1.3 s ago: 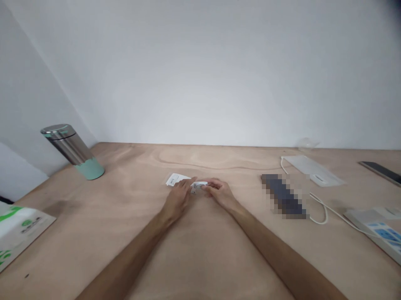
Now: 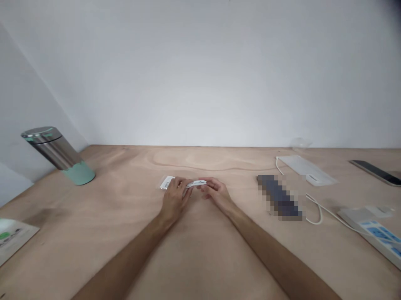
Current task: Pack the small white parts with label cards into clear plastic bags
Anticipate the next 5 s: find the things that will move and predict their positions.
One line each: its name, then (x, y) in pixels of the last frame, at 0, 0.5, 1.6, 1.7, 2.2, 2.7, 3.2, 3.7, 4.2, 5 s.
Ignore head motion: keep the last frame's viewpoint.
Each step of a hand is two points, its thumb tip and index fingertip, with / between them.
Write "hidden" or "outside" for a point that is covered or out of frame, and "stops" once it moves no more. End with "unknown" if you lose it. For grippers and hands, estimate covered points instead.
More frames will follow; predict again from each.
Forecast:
small clear plastic bag with white label: (169, 182) (169, 182) (176, 182) (177, 183) (183, 186) (187, 187) (191, 189) (190, 189) (189, 189) (192, 186)
left hand: (191, 188)/(193, 181) (193, 187)/(194, 183) (185, 192)/(189, 173) (184, 194)/(189, 175) (186, 195)/(188, 173) (191, 197)/(189, 176) (197, 195)/(194, 181) (196, 193)/(193, 186) (194, 193)/(195, 185) (195, 196)/(198, 185)
right hand: (203, 186)/(200, 179) (202, 183)/(200, 179) (205, 178)/(205, 178) (205, 179)/(205, 179) (201, 184)/(200, 183) (204, 180)/(209, 182) (199, 186)/(202, 191) (199, 188)/(196, 193) (197, 194)/(188, 193) (211, 183)/(206, 180)

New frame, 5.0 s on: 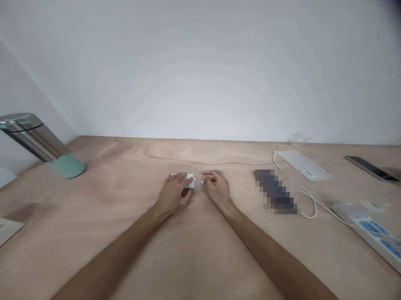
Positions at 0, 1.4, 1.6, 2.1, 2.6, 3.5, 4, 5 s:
left hand: (191, 190)/(194, 180) (181, 189)/(192, 175) (177, 186)/(185, 173) (180, 177)/(175, 167) (184, 176)/(178, 171) (179, 184)/(186, 175) (177, 178)/(181, 173) (180, 180)/(183, 173)
right hand: (208, 177)/(203, 174) (204, 185)/(193, 178) (200, 184)/(191, 179) (199, 180)/(193, 175) (206, 173)/(202, 170) (207, 181)/(199, 174) (204, 176)/(201, 172) (202, 176)/(205, 169)

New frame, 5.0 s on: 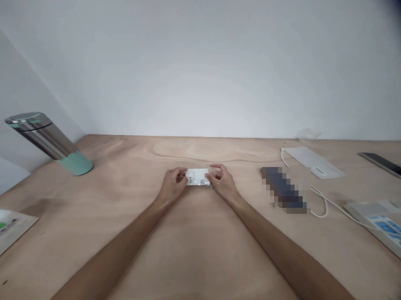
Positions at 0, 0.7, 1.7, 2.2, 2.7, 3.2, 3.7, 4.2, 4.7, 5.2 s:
small clear plastic bag with white label: (198, 177) (199, 179) (199, 178) (198, 177) (197, 181) (197, 181) (188, 175) (185, 175) (179, 173) (179, 173)
left hand: (185, 178)/(188, 170) (194, 185)/(199, 176) (190, 184)/(194, 172) (190, 185)/(193, 172) (202, 190)/(198, 171) (201, 188)/(198, 173) (190, 182)/(185, 170) (189, 181)/(182, 169) (196, 183)/(199, 171) (198, 186)/(199, 174)
right hand: (207, 174)/(210, 167) (202, 178)/(206, 176) (208, 177)/(206, 172) (206, 180)/(204, 172) (205, 183)/(202, 177) (207, 181)/(204, 176) (210, 173)/(211, 170) (212, 172)/(214, 172) (207, 176)/(210, 175) (207, 176)/(216, 178)

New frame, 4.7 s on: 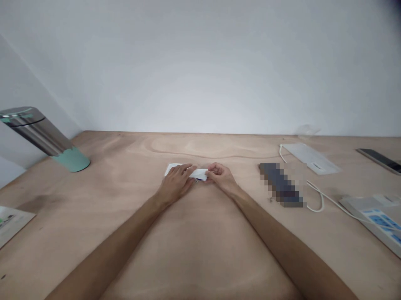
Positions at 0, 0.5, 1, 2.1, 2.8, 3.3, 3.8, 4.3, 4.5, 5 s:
right hand: (205, 172)/(208, 171) (205, 172)/(214, 174) (206, 172)/(204, 168) (204, 171)/(205, 163) (200, 175)/(196, 169) (202, 174)/(197, 170) (200, 175)/(200, 167) (200, 176)/(196, 166) (200, 176)/(196, 166) (201, 173)/(202, 161)

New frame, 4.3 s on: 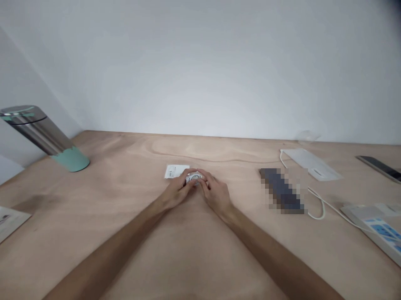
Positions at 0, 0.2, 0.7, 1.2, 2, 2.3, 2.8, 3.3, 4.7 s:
small white coiled part on card: (194, 178) (194, 177) (193, 176) (191, 175) (188, 178) (191, 179) (194, 173) (200, 171) (200, 177)
small clear plastic bag with white label: (176, 171) (176, 171) (176, 171) (176, 171) (176, 171) (176, 171) (176, 171) (184, 172) (192, 181)
left hand: (197, 178)/(199, 171) (196, 179)/(199, 170) (193, 175)/(198, 174) (192, 175)/(198, 175) (188, 173)/(197, 173) (190, 171)/(197, 176) (195, 178)/(193, 169) (186, 179)/(188, 165) (195, 187)/(196, 168)
right hand: (201, 180)/(196, 169) (201, 180)/(197, 169) (202, 176)/(202, 164) (200, 176)/(197, 174) (195, 183)/(192, 174) (196, 180)/(194, 174) (203, 172)/(202, 173) (208, 169)/(207, 172) (206, 171)/(207, 174)

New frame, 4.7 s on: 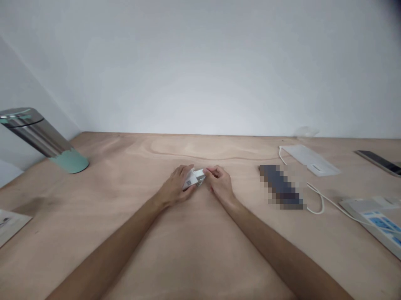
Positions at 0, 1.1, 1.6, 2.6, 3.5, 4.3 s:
small white coiled part on card: (199, 175) (194, 180) (193, 181) hidden hidden hidden
left hand: (194, 185)/(196, 166) (196, 186)/(195, 180) (195, 186)/(192, 181) (191, 176)/(185, 173) (193, 178)/(192, 172) (193, 177)/(192, 170)
right hand: (205, 169)/(207, 172) (199, 179)/(195, 170) (196, 182)/(194, 166) (198, 178)/(197, 172) (200, 178)/(200, 167) (199, 177)/(200, 166)

